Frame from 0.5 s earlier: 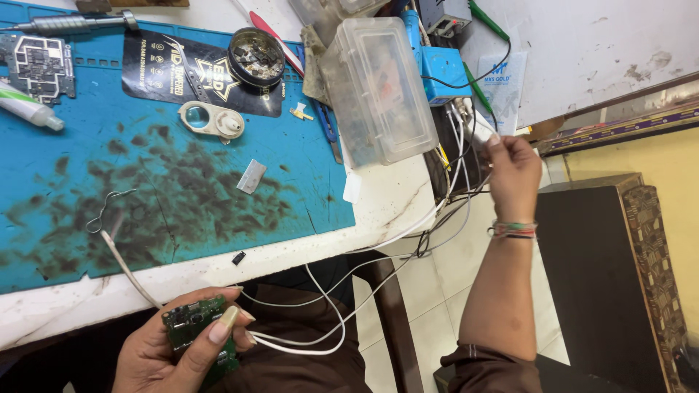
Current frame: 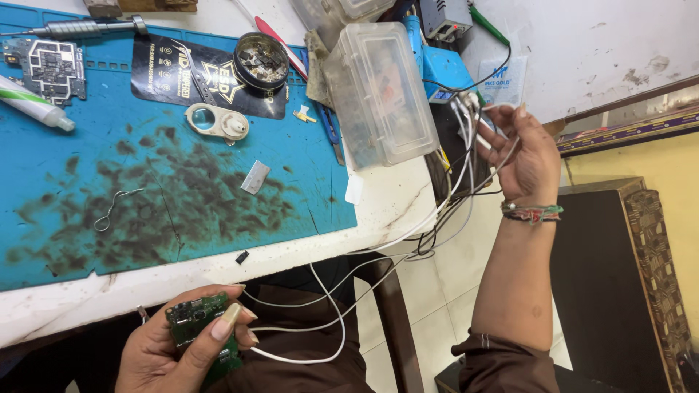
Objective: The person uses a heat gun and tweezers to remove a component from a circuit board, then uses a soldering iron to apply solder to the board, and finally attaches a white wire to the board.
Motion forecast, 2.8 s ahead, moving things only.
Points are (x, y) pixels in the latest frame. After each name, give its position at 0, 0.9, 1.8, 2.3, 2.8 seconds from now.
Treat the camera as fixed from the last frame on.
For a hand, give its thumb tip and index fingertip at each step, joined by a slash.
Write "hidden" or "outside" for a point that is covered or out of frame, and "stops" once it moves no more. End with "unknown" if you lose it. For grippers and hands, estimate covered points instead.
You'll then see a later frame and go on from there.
green circuit board: (205, 335) (206, 324) (240, 341) (262, 352) (119, 329)
clear plastic box with orange label: (382, 93) (336, 112) (365, 124) stops
thin white cable: (399, 265) (306, 326) stops
left hand: (222, 324)/(231, 297) (220, 305)/(238, 280) (285, 378)/(310, 334) (265, 340)/(300, 306) (84, 297)/(145, 260)
right hand: (521, 112)/(504, 115) (312, 206)/(367, 163) (335, 230)/(403, 206) (296, 259)/(322, 234) (221, 230)/(236, 182)

